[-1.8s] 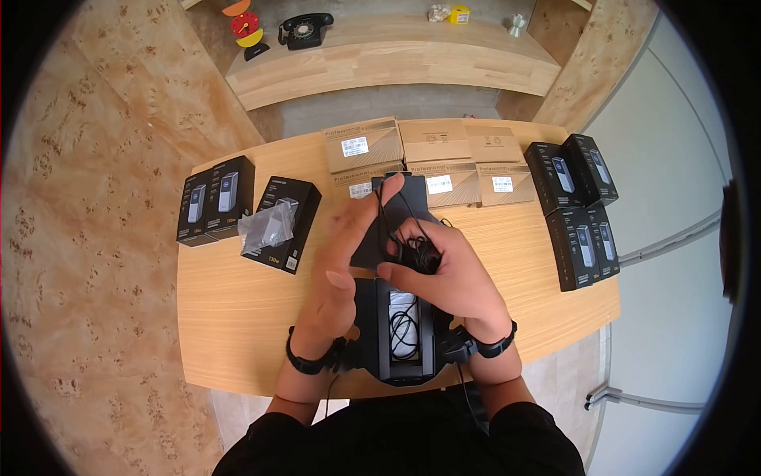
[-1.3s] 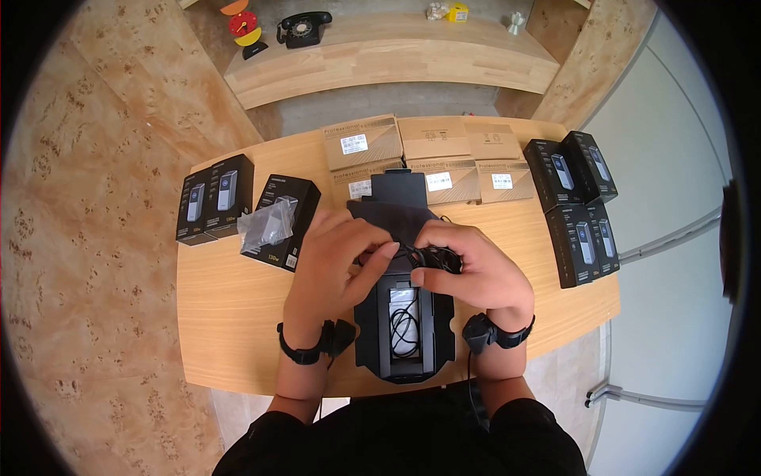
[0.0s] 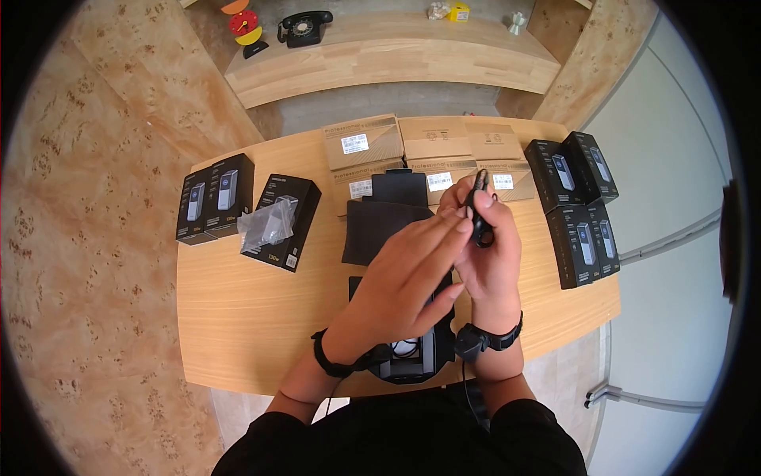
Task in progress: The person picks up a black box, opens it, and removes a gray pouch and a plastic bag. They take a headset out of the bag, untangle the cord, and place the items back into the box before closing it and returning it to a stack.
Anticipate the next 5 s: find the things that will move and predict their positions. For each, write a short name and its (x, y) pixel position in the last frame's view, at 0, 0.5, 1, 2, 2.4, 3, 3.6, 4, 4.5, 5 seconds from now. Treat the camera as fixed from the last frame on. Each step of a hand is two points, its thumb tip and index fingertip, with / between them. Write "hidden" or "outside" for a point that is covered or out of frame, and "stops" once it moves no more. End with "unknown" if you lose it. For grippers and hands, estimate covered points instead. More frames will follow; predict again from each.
black wired headset: (479, 214) (480, 218) (429, 289) (390, 217) (391, 217) (431, 207) (422, 213) (423, 208) (405, 231) (405, 240)
small clear zip bag: (268, 224) (268, 224) (268, 224) (268, 224) (268, 224) (268, 224) (268, 225) (353, 253) (361, 251) (369, 258)
left hand: (453, 282)/(464, 222) (437, 286)/(449, 235) (419, 320)/(439, 268) (392, 233)/(379, 201) (389, 237)/(379, 204) (293, 244)/(266, 193) (304, 239)/(279, 201) (400, 273)/(368, 205) (406, 274)/(378, 208) (417, 284)/(393, 221)
right hand: (480, 193)/(462, 195) (462, 209)/(458, 211) (435, 324)/(385, 282) (404, 235)/(401, 201) (406, 233)/(408, 195) (435, 220)/(436, 195) (431, 227)/(434, 200) (431, 225)/(442, 195) (412, 251)/(418, 215) (410, 264)/(411, 225)

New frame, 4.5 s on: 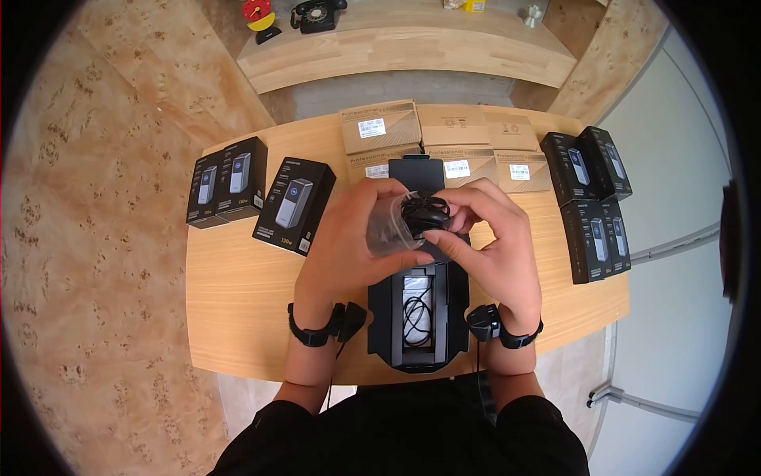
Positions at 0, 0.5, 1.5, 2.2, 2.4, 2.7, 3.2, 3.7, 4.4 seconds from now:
black wired headset: (426, 214) (426, 224) (419, 231) (407, 222) (406, 223) (399, 239) (403, 258) (406, 278) (425, 228)
small clear zip bag: (394, 226) (402, 233) (415, 236) (415, 227) (411, 228) (414, 230) (422, 248) (417, 266) (436, 221)
left hand: (424, 260)/(398, 191) (436, 270)/(413, 204) (435, 273)/(421, 206) (428, 259)/(418, 196) (426, 261)/(420, 198) (429, 264)/(426, 201) (427, 265)/(437, 210) (401, 238)/(441, 221) (431, 251)/(428, 208)
right hand: (432, 236)/(440, 198) (430, 248)/(433, 209) (450, 230)/(445, 211) (431, 246)/(418, 227) (430, 246)/(418, 228) (423, 256)/(415, 244) (433, 248)/(430, 244) (441, 249)/(444, 240) (453, 215)/(460, 204)

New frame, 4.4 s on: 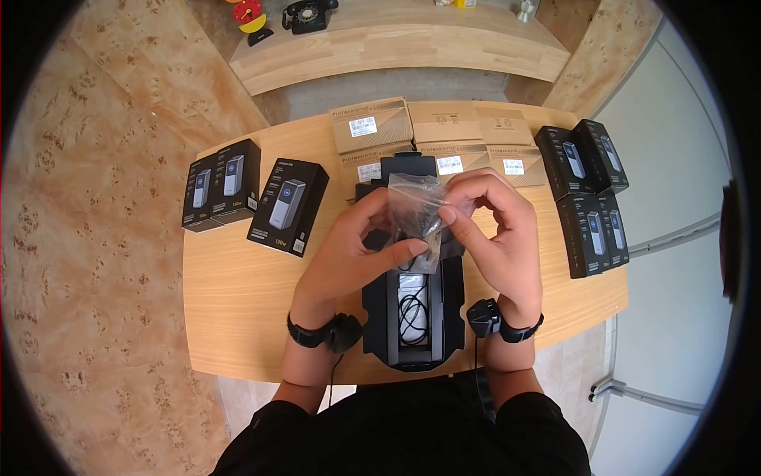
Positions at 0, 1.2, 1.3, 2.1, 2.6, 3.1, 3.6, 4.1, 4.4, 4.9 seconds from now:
black wired headset: (415, 226) (408, 233) (415, 237) (396, 238) (392, 242) (397, 244) (408, 251) stops
small clear zip bag: (416, 220) (410, 227) (415, 227) (399, 226) (395, 229) (400, 232) (407, 243) stops
left hand: (422, 249)/(418, 206) (415, 240)/(413, 213) (409, 229)/(406, 207) (374, 203)/(375, 195) (369, 201)/(368, 200) (372, 207)/(367, 205) (397, 230)/(390, 220) (394, 222)/(387, 214) stops
right hand: (443, 212)/(450, 201) (437, 221)/(446, 199) (437, 222)/(446, 200) (441, 213)/(441, 206) (441, 217)/(443, 212) (439, 226)/(444, 220) (432, 229)/(437, 223) (433, 226)/(439, 216) stops

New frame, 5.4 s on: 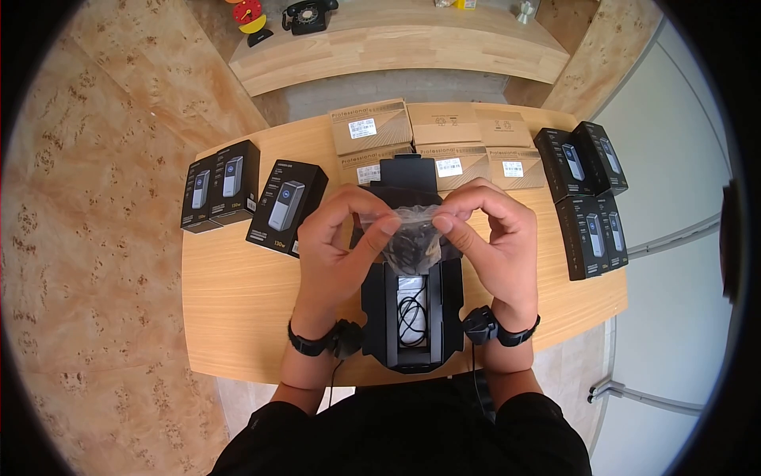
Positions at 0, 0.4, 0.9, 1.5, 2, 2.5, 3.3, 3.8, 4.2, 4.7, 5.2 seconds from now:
black wired headset: (411, 248) (414, 249) (412, 256) (416, 259) (413, 256) (418, 240) (420, 249) (418, 250) (418, 246) (523, 190) (497, 272)
small clear zip bag: (411, 239) (413, 241) (411, 246) (413, 248) (412, 249) (418, 232) (419, 241) (419, 242) (419, 239) (523, 179) (495, 265)
left hand: (395, 221)/(387, 214) (397, 226)/(389, 222) (404, 233)/(395, 229) (411, 239)/(403, 234) (408, 239)/(394, 234) (388, 219)/(383, 213) (407, 239)/(397, 228) (401, 232)/(393, 227) (397, 229)/(394, 213) (440, 230)/(445, 216) (416, 316)/(422, 286)
right hand: (434, 222)/(439, 216) (435, 225)/(440, 219) (425, 237)/(430, 227) (426, 237)/(431, 228) (431, 236)/(439, 231) (446, 218)/(454, 214) (434, 234)/(440, 226) (442, 228)/(445, 221) (452, 222)/(456, 214) (543, 180)/(546, 179) (506, 244)/(509, 246)

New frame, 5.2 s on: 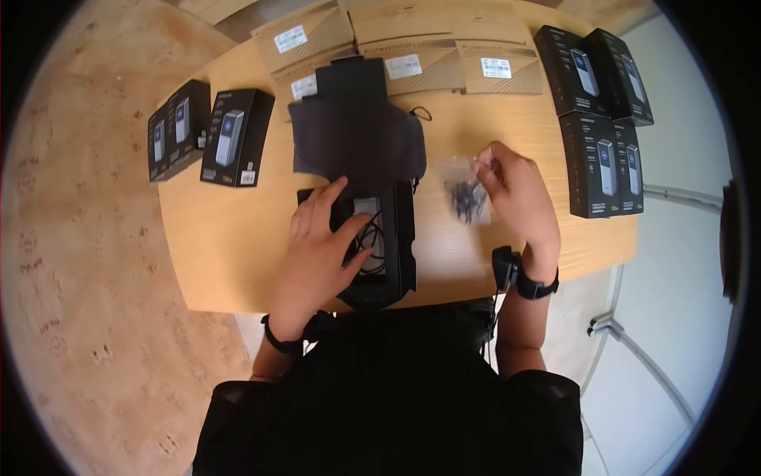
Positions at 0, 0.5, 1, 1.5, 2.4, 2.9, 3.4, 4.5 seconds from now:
black wired headset: (466, 199) (458, 179) (460, 175) (460, 173) (461, 174) (462, 174) (465, 174) (451, 284)
small clear zip bag: (464, 190) (459, 168) (460, 165) (461, 163) (460, 164) (460, 164) (465, 164) (462, 283)
gray drawstring pouch: (358, 140) (358, 140) (358, 140) (358, 140) (358, 140) (358, 140) (398, 134) (218, 298)
left hand: (363, 249)/(366, 216) (374, 257)/(377, 209) (370, 269)/(374, 255) (375, 263)/(370, 221) (373, 240)/(376, 227) (424, 152)/(443, 141) (431, 143)/(415, 141) (204, 341)/(185, 343)
right hand: (479, 165)/(485, 168) (474, 146)/(473, 149) (477, 142)/(477, 148) (478, 140)/(476, 143) (478, 143)/(477, 146) (479, 141)/(481, 146) (482, 141)/(484, 145) (520, 294)/(518, 278)

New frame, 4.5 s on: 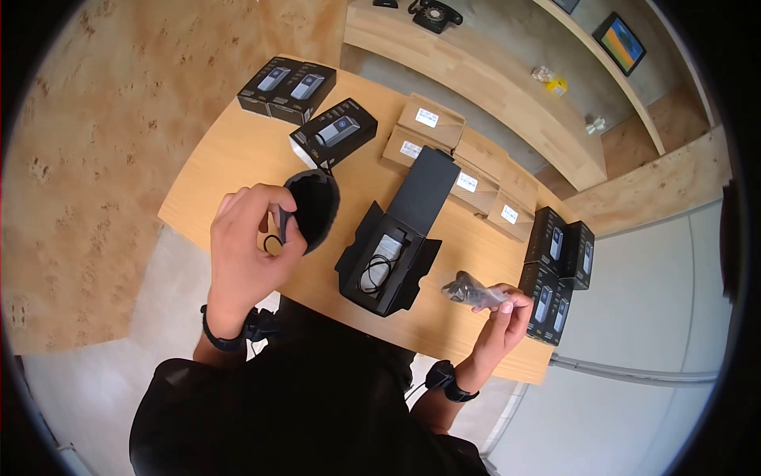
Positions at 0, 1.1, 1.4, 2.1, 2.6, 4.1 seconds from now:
black wired headset: (467, 290) (367, 282) (359, 287) hidden hidden hidden
small clear zip bag: (474, 292) (376, 291) (361, 298) (365, 270) hidden hidden
gray drawstring pouch: (308, 211) (345, 261) (347, 259) (337, 268) (320, 241) (413, 272)
left hand: (292, 223)/(293, 208) (329, 267)/(352, 254) (335, 271)/(360, 258) (322, 255)/(342, 242) (298, 232)/(314, 219) (408, 280)/(415, 265)
right hand: (508, 300)/(504, 298) (411, 290)/(408, 288) (388, 302)/(388, 293) (390, 291)/(397, 264) (387, 294)/(385, 281) (461, 249)/(466, 233)

